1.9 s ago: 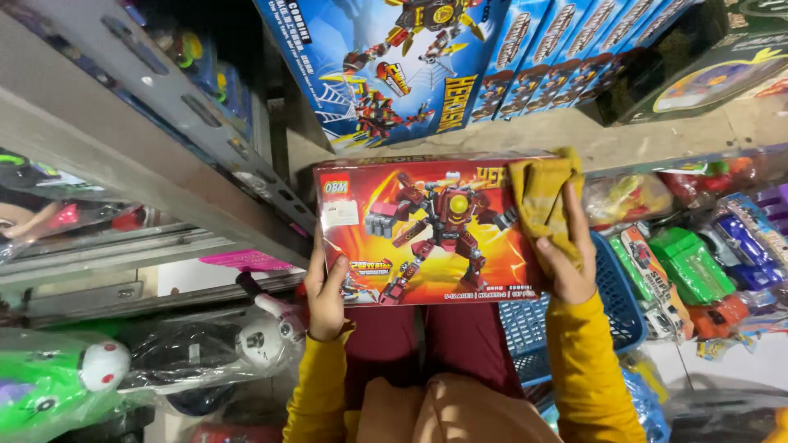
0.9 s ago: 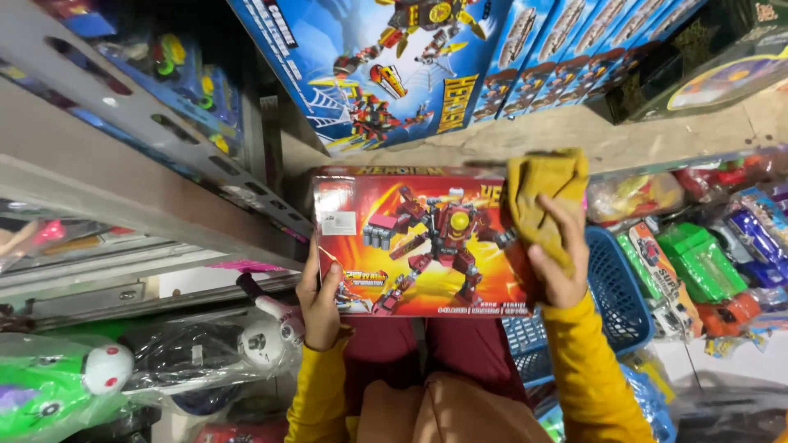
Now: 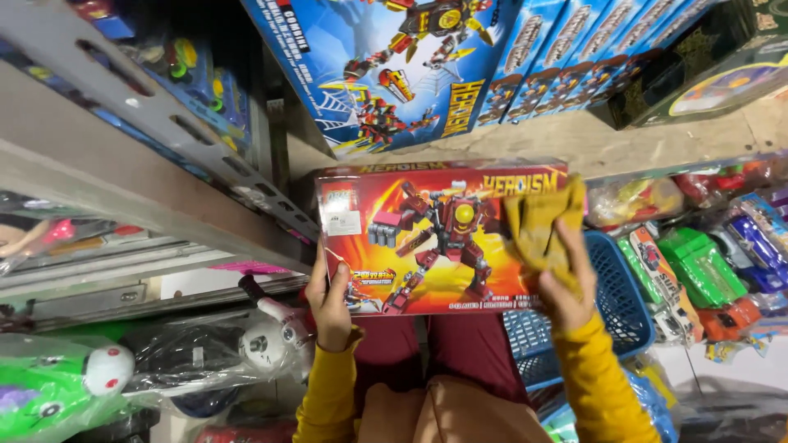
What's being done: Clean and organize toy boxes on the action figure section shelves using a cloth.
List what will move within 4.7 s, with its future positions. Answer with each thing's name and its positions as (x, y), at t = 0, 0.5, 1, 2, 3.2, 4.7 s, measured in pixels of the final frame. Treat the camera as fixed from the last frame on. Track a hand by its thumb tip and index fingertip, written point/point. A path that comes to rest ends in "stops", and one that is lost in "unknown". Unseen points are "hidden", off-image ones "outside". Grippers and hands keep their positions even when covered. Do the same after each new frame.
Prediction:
red robot toy box: (445, 239) (451, 242) (452, 243) (447, 225) (466, 245) (437, 237)
yellow cloth: (544, 229) (548, 243) (552, 237) (565, 254) (539, 238) (492, 256)
left hand: (342, 267)/(329, 234) (347, 266)/(333, 234) (348, 266)/(336, 234) (356, 267)/(331, 236) (394, 288)/(380, 251) (376, 294)/(359, 259)
right hand: (544, 278)/(561, 225) (556, 291)/(559, 238) (554, 289)/(559, 240) (567, 291)/(565, 263) (528, 266)/(578, 216) (494, 296)/(511, 251)

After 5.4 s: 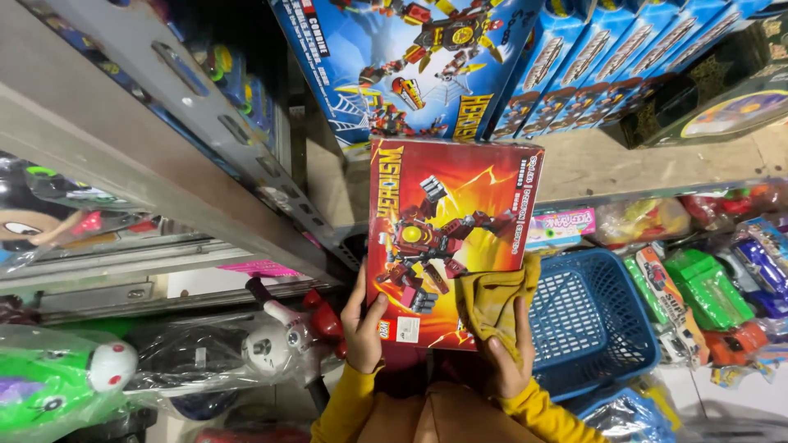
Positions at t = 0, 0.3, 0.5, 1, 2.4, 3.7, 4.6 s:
yellow cloth: (496, 303) (520, 199) (502, 282) (504, 277) (525, 191) (516, 224) (511, 298)
right hand: (495, 338)/(521, 296) (516, 247)/(543, 188) (499, 319)/(525, 275) (497, 316)/(522, 272) (523, 236)/(540, 183) (519, 269)/(528, 222) (515, 335)/(522, 304)

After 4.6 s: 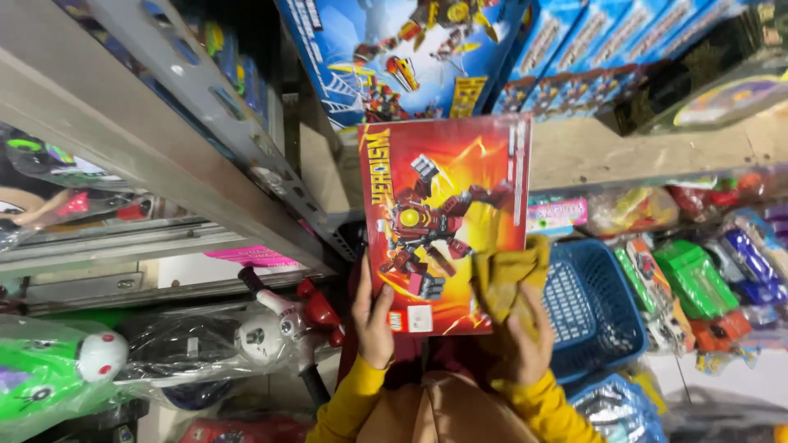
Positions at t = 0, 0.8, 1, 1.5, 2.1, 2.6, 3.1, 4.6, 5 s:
red robot toy box: (445, 228) (461, 256) (467, 257) (466, 241) (462, 232) stops
yellow cloth: (511, 283) (582, 172) (623, 173) (573, 237) (554, 258) (558, 259) (554, 259) (571, 272) (550, 173)
left hand: (388, 286)/(371, 252) (361, 278)/(350, 242) (369, 279)/(359, 246) (369, 264)/(351, 228) stops
right hand: (515, 320)/(522, 289) (611, 230)/(607, 182) (611, 226)/(638, 173) (570, 276)/(585, 236) (559, 298)/(566, 260) (562, 300)/(570, 262) (555, 300)/(565, 263) (548, 297)/(573, 267) (495, 214)/(524, 161)

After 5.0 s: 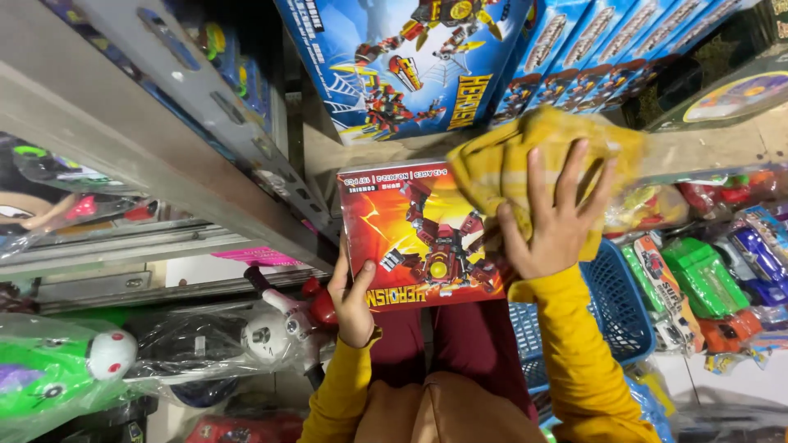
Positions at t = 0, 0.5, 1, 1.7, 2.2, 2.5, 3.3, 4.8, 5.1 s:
yellow cloth: (544, 172) (519, 202) (518, 206) (520, 202) (523, 209) (522, 210) (526, 217) (469, 228) (462, 211)
left hand: (368, 263)/(350, 231) (372, 262)/(351, 230) (370, 262)/(351, 230) (367, 259)/(350, 226) (369, 257)/(352, 223) stops
right hand: (491, 213)/(518, 160) (491, 236)/(502, 185) (490, 225)/(518, 205) (542, 218)/(562, 215) (484, 232)/(522, 217) (501, 235)/(515, 224) (534, 255)/(528, 236) (465, 272)/(444, 241) (460, 253)/(440, 221)

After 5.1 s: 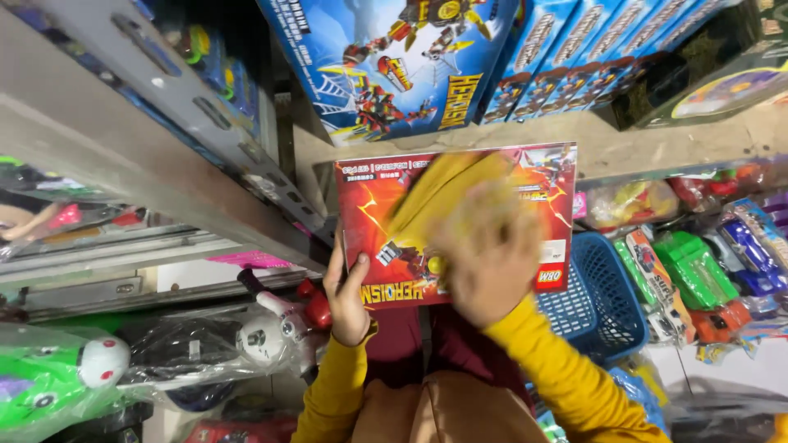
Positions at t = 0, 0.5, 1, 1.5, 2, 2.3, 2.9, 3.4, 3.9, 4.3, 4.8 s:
yellow cloth: (458, 209) (457, 204) (454, 176) (383, 194) (420, 245) (468, 251) (515, 231) (382, 243) (422, 207) (445, 242) (536, 230)
left hand: (363, 256)/(344, 220) (364, 259)/(345, 222) (354, 259)/(345, 225) (358, 266)/(359, 246) (353, 259)/(340, 225) (350, 264)/(339, 229) (351, 267)/(342, 231) (315, 284)/(347, 251) (346, 267)/(334, 232) (355, 261)/(336, 228) (355, 264)/(341, 232)
right hand: (456, 252)/(436, 220) (454, 252)/(437, 219) (445, 204)/(455, 166) (380, 244)/(356, 206) (434, 264)/(430, 217) (479, 281)/(487, 230) (495, 262)/(516, 221) (370, 298)/(361, 248) (424, 232)/(431, 183) (456, 271)/(444, 227) (516, 266)/(535, 226)

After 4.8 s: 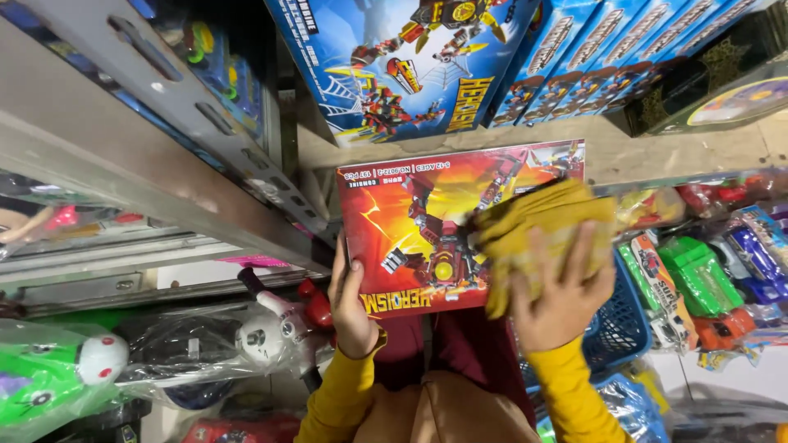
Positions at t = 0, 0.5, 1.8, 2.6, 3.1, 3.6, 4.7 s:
yellow cloth: (542, 236) (470, 223) (397, 274) (503, 246) (480, 210) (425, 210) (522, 195)
left hand: (357, 265)/(344, 232) (357, 263)/(348, 228) (332, 289)/(348, 253) (350, 265)/(352, 243) (349, 266)/(338, 233) (316, 275)/(344, 238) (327, 270)/(338, 234)
right hand: (521, 272)/(541, 232) (460, 274)/(445, 232) (396, 319)/(380, 277) (485, 297)/(475, 256) (480, 238)/(493, 190) (411, 267)/(394, 226) (498, 226)/(519, 181)

